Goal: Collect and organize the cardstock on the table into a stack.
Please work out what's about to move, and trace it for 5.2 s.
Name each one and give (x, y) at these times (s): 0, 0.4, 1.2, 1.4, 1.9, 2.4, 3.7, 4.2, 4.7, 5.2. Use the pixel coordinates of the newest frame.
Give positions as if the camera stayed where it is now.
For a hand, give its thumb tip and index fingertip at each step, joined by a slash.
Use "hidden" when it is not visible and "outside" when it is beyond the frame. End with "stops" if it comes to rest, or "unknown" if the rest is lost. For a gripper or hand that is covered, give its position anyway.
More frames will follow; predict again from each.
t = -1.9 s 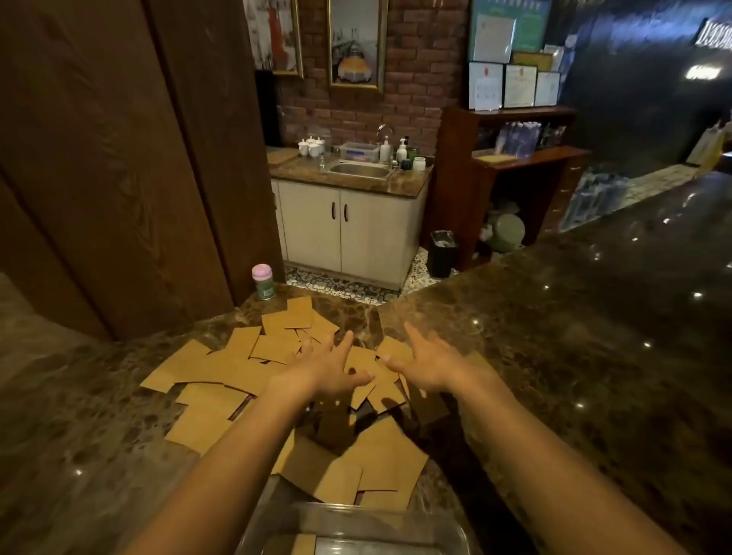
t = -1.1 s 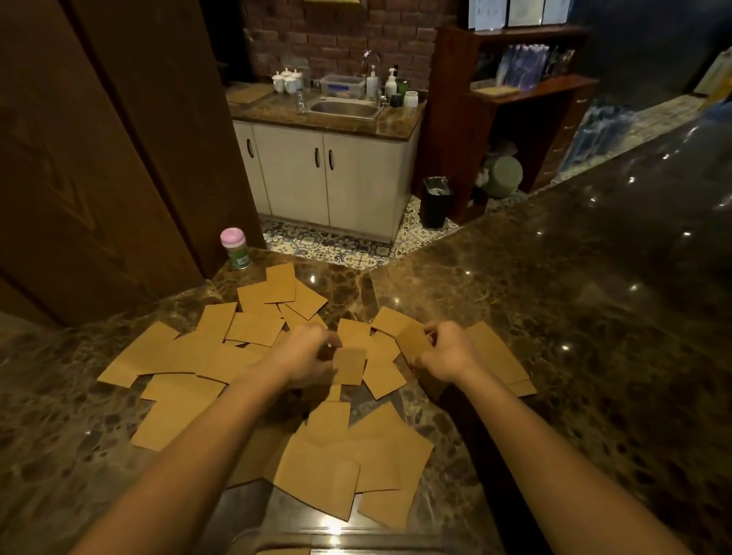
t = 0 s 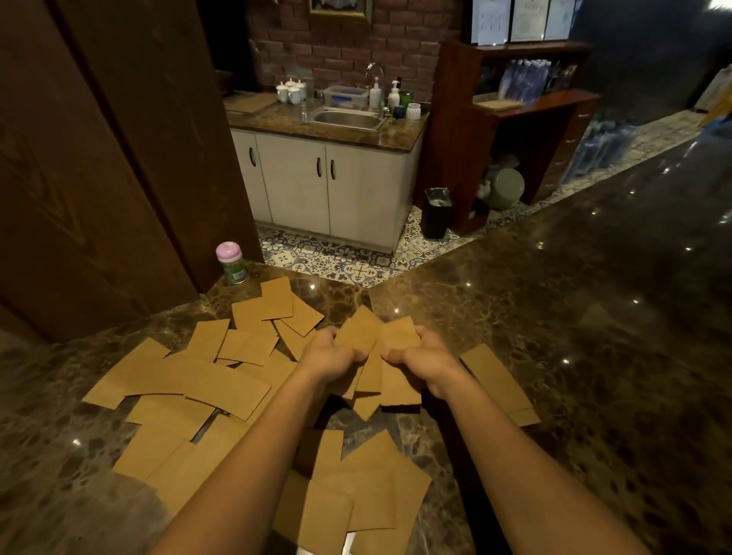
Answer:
bunch of brown cardstock sleeves: (375, 357) (395, 349) (351, 353) (353, 357) (359, 398) (341, 415) (369, 455) (378, 456) (383, 452) (391, 441)
left hand: (364, 353)/(352, 342) (337, 343)/(312, 318) (329, 290)/(378, 299) (336, 287)/(374, 282) (341, 296)/(382, 315) (358, 396)/(358, 370) (352, 457)/(368, 413) (358, 453)/(366, 408) (361, 449)/(360, 402) (372, 459)/(352, 411)
right hand: (384, 358)/(396, 337) (415, 323)/(428, 304) (334, 440)/(354, 364) (332, 440)/(355, 342) (353, 477)/(351, 369) (333, 503)/(360, 364) (395, 409)/(377, 381) (417, 415)/(405, 381) (427, 418)/(410, 372) (439, 392)/(412, 361)

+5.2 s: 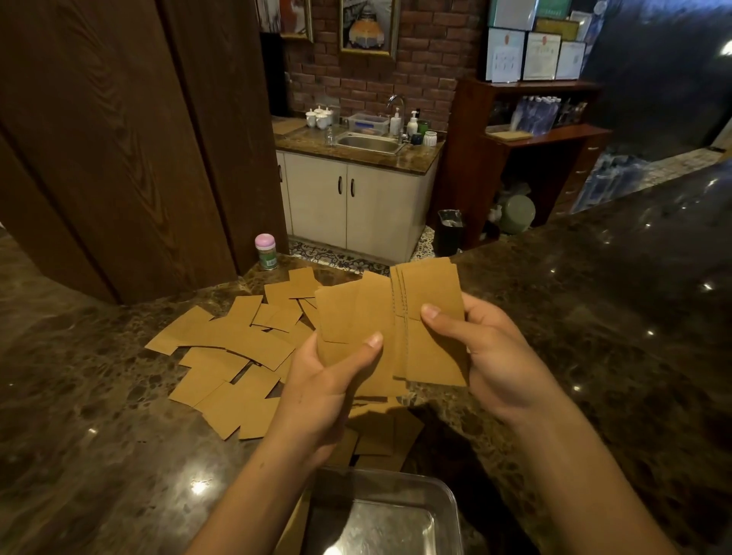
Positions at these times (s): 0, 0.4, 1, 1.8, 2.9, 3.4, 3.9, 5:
bunch of brown cardstock sleeves: (391, 327) (389, 329) (401, 310) (398, 324) (388, 314) (403, 322) (416, 291) (386, 314)
left hand: (379, 343)/(366, 321) (372, 339)/(352, 316) (365, 325)/(367, 330) (388, 364)/(364, 326) (363, 317)/(355, 292) (348, 314)/(364, 303) (357, 318)/(376, 320) (345, 311)/(326, 286)
right hand: (426, 309)/(409, 292) (425, 309)/(412, 298) (430, 303)/(422, 275) (428, 293)/(409, 286) (449, 303)/(425, 278) (449, 305)/(428, 285) (437, 288)/(423, 261) (413, 312)/(393, 298)

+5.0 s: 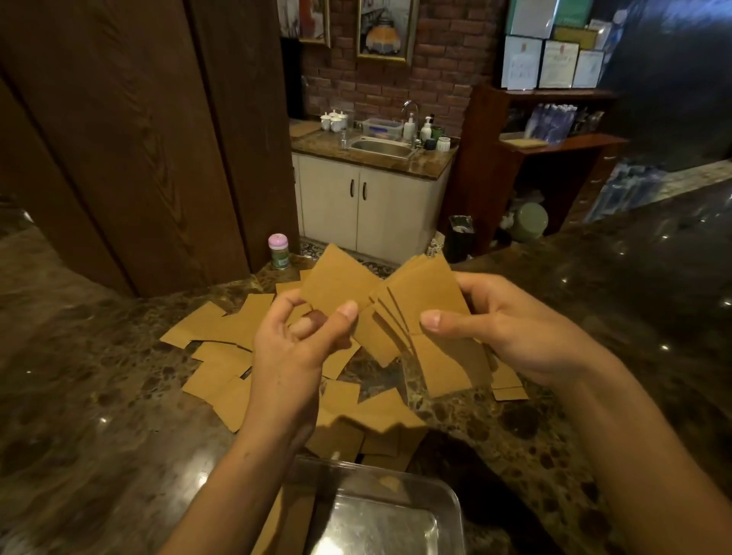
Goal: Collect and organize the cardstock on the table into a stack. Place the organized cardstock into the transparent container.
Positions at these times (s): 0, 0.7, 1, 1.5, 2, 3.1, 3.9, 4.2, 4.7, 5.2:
bunch of brown cardstock sleeves: (396, 315) (369, 325) (365, 363) (367, 360) (321, 415) outside (278, 510) stops
bunch of brown cardstock sleeves: (366, 427) (366, 427) (366, 427) (366, 427) (366, 427) (366, 427) (366, 427) (309, 415) (338, 395) (319, 329)
left hand: (356, 310)/(339, 286) (352, 281)/(370, 259) (366, 302)/(394, 284) (365, 308)/(390, 284) (315, 348)/(350, 339) (226, 535)/(242, 487) (223, 504)/(241, 484) (312, 437)/(307, 377) (336, 432)/(331, 408) (322, 360)/(312, 345)
right hand: (422, 313)/(403, 300) (357, 321)/(394, 251) (345, 435)/(373, 357) (364, 458)/(375, 356) (312, 512)/(329, 402) outside/(271, 511) outside/(280, 493) (365, 457)/(360, 367) (371, 446)/(378, 392) (422, 330)/(420, 335)

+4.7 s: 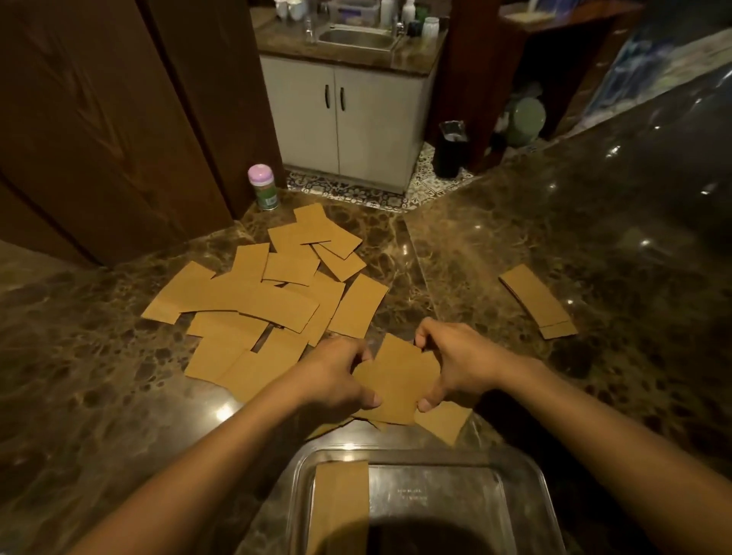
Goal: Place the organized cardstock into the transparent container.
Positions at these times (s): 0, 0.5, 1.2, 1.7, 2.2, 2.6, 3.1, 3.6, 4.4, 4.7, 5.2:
bunch of brown cardstock sleeves: (398, 383) (364, 312) (384, 326) (395, 326) (394, 335) (390, 389) (397, 376) (394, 348) (409, 348) (410, 340) (391, 338)
left hand: (380, 402)/(370, 375) (355, 328)/(339, 311) (383, 300)/(382, 259) (398, 327)/(372, 265) (408, 342)/(377, 277) (384, 330)/(378, 290) (413, 368)/(364, 287) (403, 349)/(370, 291) (383, 335)/(390, 311) (405, 364)/(374, 309) (396, 348)/(357, 291)
right hand: (421, 411)/(418, 349) (476, 278)/(472, 283) (383, 297)/(417, 250) (432, 319)/(429, 283) (471, 291)/(448, 281) (447, 385)/(428, 349) (426, 383)/(440, 268) (439, 337)/(421, 303) (470, 307)/(447, 287) (481, 283)/(474, 245) (456, 344)/(436, 304)

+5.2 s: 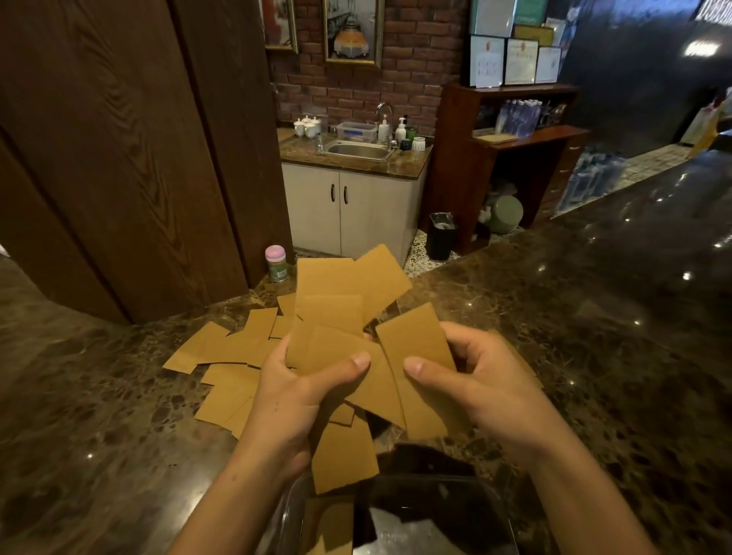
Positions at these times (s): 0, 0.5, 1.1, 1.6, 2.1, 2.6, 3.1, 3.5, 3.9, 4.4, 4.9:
bunch of brown cardstock sleeves: (366, 357) (369, 352) (384, 358) (367, 352) (385, 350) (380, 358) (368, 360) (373, 353) (380, 359) (378, 362) (388, 368)
left hand: (368, 363)/(344, 327) (341, 335)/(337, 315) (377, 386)/(374, 360) (353, 346)/(336, 324) (363, 330)/(356, 311) (370, 361)/(360, 330) (352, 346)/(332, 314) (369, 357)/(350, 318) (363, 339)/(361, 323) (360, 348)/(353, 322) (360, 342)/(388, 336)
right hand: (410, 360)/(397, 333) (428, 349)/(413, 318) (444, 298)/(429, 278) (414, 338)/(407, 314) (402, 334)/(398, 313) (420, 318)/(410, 298) (416, 363)/(401, 343) (423, 339)/(418, 315) (420, 339)/(413, 314) (416, 333)/(412, 311) (401, 330)/(396, 310)

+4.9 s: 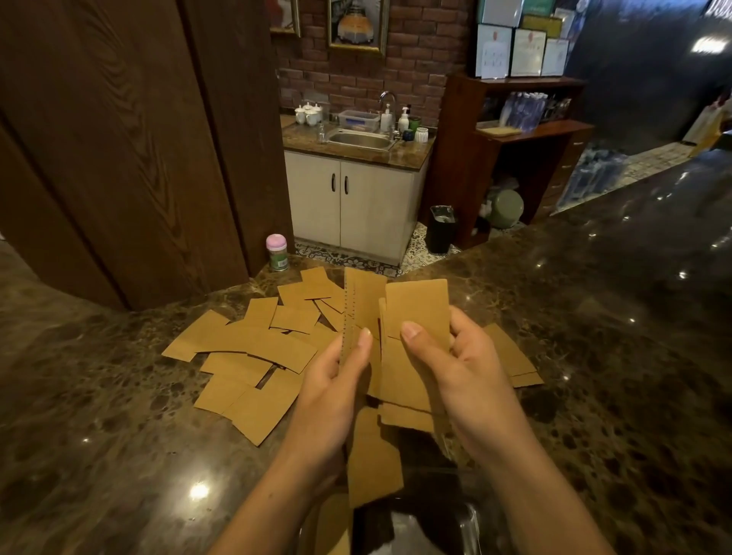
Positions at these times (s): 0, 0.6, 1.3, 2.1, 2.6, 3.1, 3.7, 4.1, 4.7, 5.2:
bunch of brown cardstock sleeves: (395, 360) (388, 349) (401, 356) (378, 377) (383, 384) (385, 401) (354, 449) (375, 525) outside (371, 547)
left hand: (367, 334)/(395, 328) (377, 348)/(371, 329) (363, 330)/(396, 343) (359, 310)/(396, 308) (402, 346)/(419, 320) (408, 382)/(413, 312) (362, 400)/(383, 349) (275, 501)/(274, 473) outside/(322, 498) outside/(330, 535)
right hand: (409, 323)/(404, 302) (435, 301)/(426, 281) (435, 300)/(425, 285) (373, 342)/(370, 321) (344, 464)/(374, 366) (388, 501)/(393, 377) outside/(353, 413) outside/(357, 485) outside/(360, 524) outside/(351, 530)

